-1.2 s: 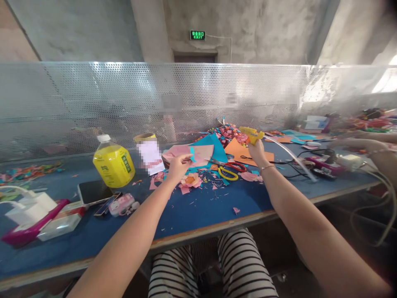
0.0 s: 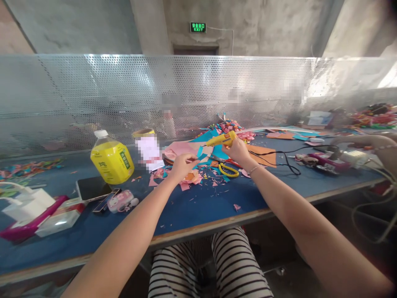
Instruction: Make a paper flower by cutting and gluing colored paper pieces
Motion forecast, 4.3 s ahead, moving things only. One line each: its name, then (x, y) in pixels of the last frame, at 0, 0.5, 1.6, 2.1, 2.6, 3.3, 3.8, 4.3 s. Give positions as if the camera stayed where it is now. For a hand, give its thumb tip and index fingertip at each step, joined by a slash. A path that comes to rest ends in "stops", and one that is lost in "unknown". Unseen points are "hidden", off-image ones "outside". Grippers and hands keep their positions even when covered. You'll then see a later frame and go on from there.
yellow hot glue gun: (222, 139) (222, 140) (242, 149) (246, 150) stops
left hand: (199, 161)/(199, 161) (199, 162)/(199, 161) (198, 158)/(195, 156) (201, 160)/(201, 157) (198, 158)/(192, 156) (199, 156)/(199, 156) stops
right hand: (224, 146)/(225, 143) (224, 147)/(226, 144) (237, 147)/(240, 148) (201, 159)/(205, 158) (200, 161)/(201, 159) (199, 156)/(201, 159) (201, 154)/(206, 159) (201, 155)/(203, 155)

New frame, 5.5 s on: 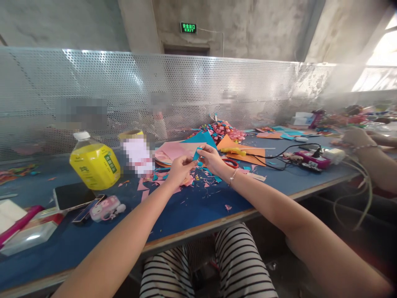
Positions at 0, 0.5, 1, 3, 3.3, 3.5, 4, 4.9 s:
yellow hot glue gun: (236, 151) (236, 151) (236, 151) hidden hidden (215, 137) (204, 149) (203, 150)
blue paper strip: (196, 155) (196, 155) (196, 155) (188, 157) (188, 160) (186, 159) (185, 163) (186, 164)
left hand: (199, 162)/(195, 163) (198, 162)/(194, 163) (198, 161)/(194, 163) (186, 158)/(183, 162) (186, 159)/(183, 162) stops

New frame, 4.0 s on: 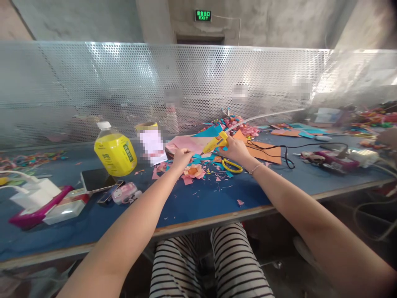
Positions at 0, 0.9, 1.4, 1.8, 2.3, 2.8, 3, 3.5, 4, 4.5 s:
yellow hot glue gun: (216, 142) (216, 144) (216, 142) (216, 142) (247, 133) (260, 146) stops
blue paper strip: (196, 156) (198, 157) (196, 155) (196, 154) (195, 145) (193, 145) (193, 143) (195, 145) (214, 140) (216, 141)
left hand: (195, 153)/(192, 156) (196, 154)/(195, 157) (196, 153)/(193, 155) (195, 152)/(192, 155) (193, 146)/(191, 149) (194, 151)/(193, 149) (195, 151)/(191, 150) (204, 154)/(197, 154) (192, 170)/(190, 165) (194, 167)/(196, 156)
right hand: (220, 148)/(223, 139) (221, 149)/(223, 142) (223, 147)/(224, 141) (221, 147)/(223, 142) (249, 137)/(251, 133) (243, 141)/(242, 140) (207, 147)/(209, 147) (199, 151)/(201, 151) (215, 142)/(219, 143) (218, 142)/(222, 141)

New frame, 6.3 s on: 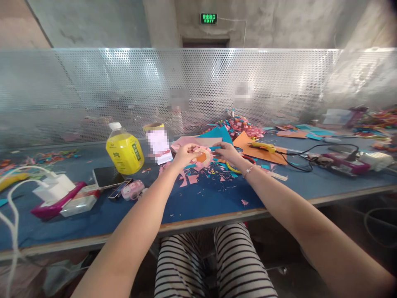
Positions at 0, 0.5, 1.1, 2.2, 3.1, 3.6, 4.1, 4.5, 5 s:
pink and orange paper flower: (201, 156) (200, 156) (200, 157) (203, 152) (201, 149) (200, 150) (205, 159) (203, 172) (203, 172)
left hand: (202, 154)/(200, 148) (200, 154)/(199, 148) (199, 154)/(199, 150) (199, 153)/(198, 153) (196, 149)/(197, 153) (197, 149)/(198, 151) (190, 162)/(191, 160) (189, 167)/(193, 164) (188, 162)/(192, 160)
right hand: (215, 150)/(215, 146) (209, 155)/(208, 151) (210, 160)/(203, 155) (210, 153)/(206, 153) (208, 155)/(203, 155) (209, 153)/(200, 150) (211, 159)/(206, 154) (215, 158)/(213, 158) (213, 159)/(210, 161)

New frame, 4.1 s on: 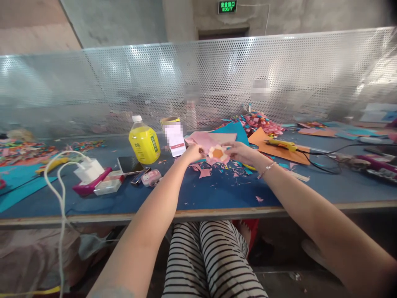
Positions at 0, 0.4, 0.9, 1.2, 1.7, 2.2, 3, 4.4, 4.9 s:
yellow hot glue gun: (284, 145) (284, 145) (284, 145) (284, 145) (284, 145) (284, 145) (284, 145) (284, 145) (288, 131)
pink and orange paper flower: (218, 153) (216, 166) stops
blue paper strip: hidden (215, 154) (213, 155) (214, 154) (214, 155) (213, 156) (216, 148) (204, 153) (204, 148)
left hand: (203, 155)/(204, 153) (201, 161)/(205, 158) (201, 156)/(204, 154) (205, 158)/(205, 156) (206, 160)/(209, 157) (206, 158)/(211, 157) (216, 150)/(216, 153) (209, 141)/(208, 144) (205, 143)/(207, 139)
right hand: (224, 153)/(220, 149) (229, 153)/(226, 153) (227, 154)/(223, 156) (227, 154)/(223, 155) (222, 157)/(218, 155) (220, 157)/(217, 156) (219, 146)/(219, 148) unknown

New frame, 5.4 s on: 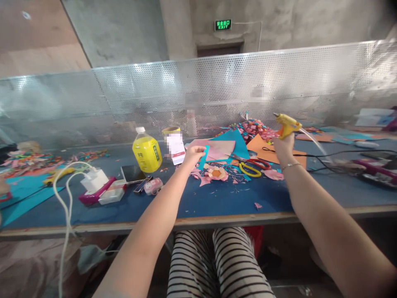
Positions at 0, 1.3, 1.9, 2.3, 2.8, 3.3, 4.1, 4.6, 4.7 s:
yellow hot glue gun: (288, 123) (229, 143) (227, 143) (229, 142) (228, 142) (228, 142) (229, 144) (244, 153) (243, 154)
right hand: (274, 138)/(277, 132) (230, 151)/(235, 148) (231, 150)/(234, 148) (231, 150)/(235, 148) (231, 150)/(235, 148) (232, 149)/(234, 147) (233, 151)/(235, 147) (243, 156)/(247, 150) (232, 155)/(232, 149)

